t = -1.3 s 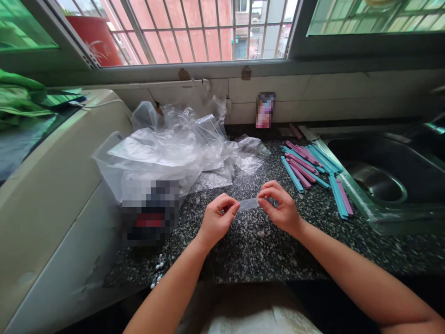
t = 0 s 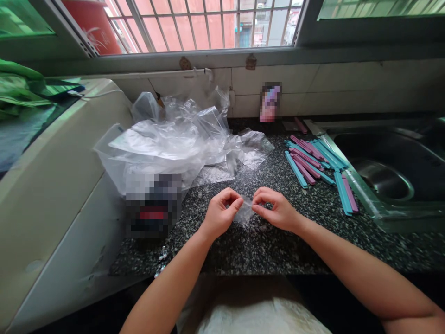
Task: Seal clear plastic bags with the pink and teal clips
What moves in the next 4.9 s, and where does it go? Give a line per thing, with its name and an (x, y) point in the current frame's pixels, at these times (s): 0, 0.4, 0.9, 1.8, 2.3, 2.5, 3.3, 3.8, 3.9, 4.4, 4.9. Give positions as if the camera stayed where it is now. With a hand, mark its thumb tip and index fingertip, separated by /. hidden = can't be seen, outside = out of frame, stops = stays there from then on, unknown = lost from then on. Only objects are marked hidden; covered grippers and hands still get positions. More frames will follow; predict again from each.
small clear zip bag: (244, 212) (245, 213) (246, 214) (246, 210) (247, 211) (247, 211) (247, 202) (238, 195) (238, 195) (235, 194) (234, 193)
pink sealing clip: hidden hidden hidden hidden hidden hidden hidden hidden hidden (301, 144) (271, 158)
left hand: (243, 199)/(241, 206) (247, 201)/(242, 204) (249, 203)/(245, 208) (248, 201)/(243, 206) (249, 202)/(244, 205) (250, 205)/(245, 207) (245, 201)/(242, 204) (237, 194)/(239, 195) (237, 194)/(239, 193) (233, 191)/(236, 190) (231, 190)/(234, 190)
right hand: (253, 206)/(255, 210) (253, 205)/(256, 210) (252, 206)/(256, 210) (254, 204)/(256, 208) (255, 203)/(257, 208) (254, 204)/(256, 209) (257, 196)/(259, 202) (306, 142)/(308, 142) (305, 144)/(310, 145) (304, 148)/(309, 147) (278, 166)/(279, 163)

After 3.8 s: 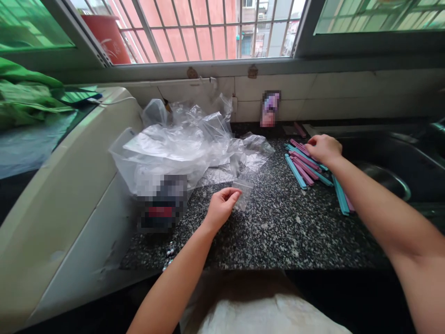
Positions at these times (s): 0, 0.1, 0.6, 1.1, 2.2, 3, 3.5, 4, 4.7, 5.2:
pink sealing clip: hidden hidden (300, 147) (272, 160) (249, 191) (249, 196) stops
left hand: (240, 193)/(242, 194) (240, 193)/(242, 193) (236, 190)/(239, 189) (234, 189)/(237, 190) (233, 187)/(237, 194) stops
right hand: (304, 145)/(306, 145) (304, 147)/(308, 148) (303, 151)/(307, 150) (278, 167)/(279, 164) (262, 193)/(259, 195) (256, 197)/(257, 197) (255, 199)/(257, 198) (250, 200)/(254, 199) stops

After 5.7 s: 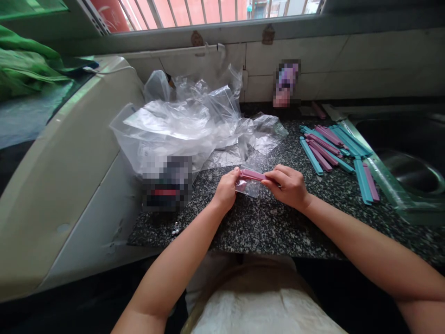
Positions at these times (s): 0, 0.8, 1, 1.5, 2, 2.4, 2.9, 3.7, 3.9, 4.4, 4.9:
small clear zip bag: (249, 183) (247, 181) (246, 181) (243, 179) (240, 179) (240, 180) (242, 173) (251, 177) (252, 178) (251, 182) (253, 182)
pink sealing clip: (256, 176) (261, 174) (264, 173) (274, 172) (277, 170) (277, 172) (282, 168) (274, 170) (274, 171) (273, 174) (267, 172)
left hand: (240, 166)/(244, 175) (239, 164)/(239, 179) (238, 163)/(239, 179) (232, 162)/(237, 176) (227, 162)/(234, 175) (228, 162)/(235, 173) (241, 165)/(239, 170) (246, 167)/(249, 177) (246, 167)/(246, 177) (246, 169)/(243, 178) (247, 171)/(245, 182)
right hand: (263, 180)/(264, 180) (273, 172)/(274, 173) (278, 170)/(278, 171) (284, 169)/(285, 170) (287, 170)/(287, 166) (280, 174)/(278, 171) (282, 170)/(282, 170) (276, 173)/(274, 173) (275, 173)/(273, 173) (275, 177)/(273, 174) (277, 177)/(281, 172)

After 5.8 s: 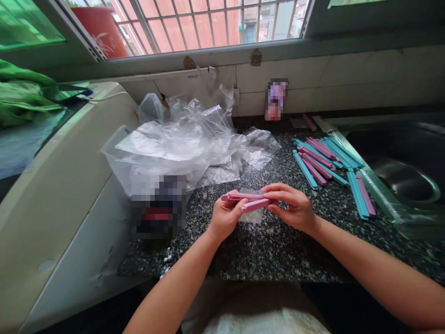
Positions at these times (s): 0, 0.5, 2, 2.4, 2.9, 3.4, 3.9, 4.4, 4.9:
small clear zip bag: (250, 208) (252, 208) (254, 201) stops
left hand: (249, 199)/(247, 207) (251, 201)/(248, 207) (244, 195)/(244, 197) (244, 196)/(245, 198) (245, 197)/(244, 198) (245, 197)/(245, 200) (244, 196)/(243, 202) (254, 204)/(246, 207) (252, 205)/(250, 207)
right hand: (270, 205)/(263, 200) (270, 204)/(262, 198) (270, 199)/(266, 192) stops

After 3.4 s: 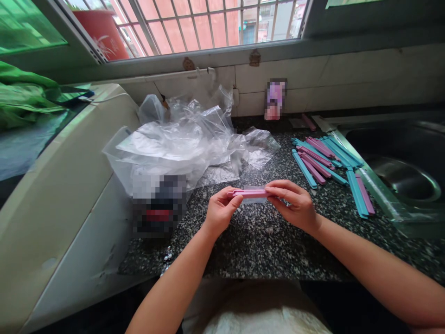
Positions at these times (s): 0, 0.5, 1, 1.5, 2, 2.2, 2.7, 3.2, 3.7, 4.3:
small clear zip bag: (254, 199) (252, 200) (254, 201) (255, 200) (250, 196) (249, 196) (247, 197) (274, 182) (301, 131) (296, 128)
pink sealing clip: (251, 194) (250, 194) (250, 196) (250, 194) (247, 189) (246, 188) (246, 191) (274, 170) (304, 122) (302, 121)
left hand: (244, 196)/(243, 198) (243, 194)/(242, 200) (252, 203)/(245, 206) (251, 203)/(249, 205) (241, 193)/(239, 194) (239, 192)/(237, 192) (238, 190)/(235, 195) (272, 170)/(267, 177) (295, 127)/(293, 124) (293, 127)/(291, 126)
right hand: (271, 197)/(263, 191) (270, 197)/(262, 192) (270, 197)/(264, 194) (270, 195)/(266, 193) (263, 199)/(264, 185) (260, 201)/(262, 204) (267, 195)/(268, 184) (289, 176)/(288, 176) (310, 131)/(311, 132) (301, 129)/(303, 126)

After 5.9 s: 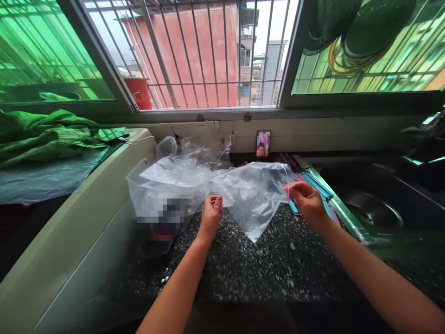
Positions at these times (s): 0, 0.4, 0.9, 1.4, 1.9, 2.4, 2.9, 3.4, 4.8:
large clear plastic bag: (252, 197) (241, 222) (254, 227) (255, 231) (266, 226) (243, 207) (243, 211) (243, 206) (259, 199)
right hand: (288, 188)/(286, 190) (276, 215)/(278, 219) (283, 203)/(281, 214) (276, 208)/(276, 211) (284, 200)/(284, 202) (276, 215)/(273, 210) (275, 209)/(277, 213) (274, 210)/(275, 214) (294, 195)/(296, 200)

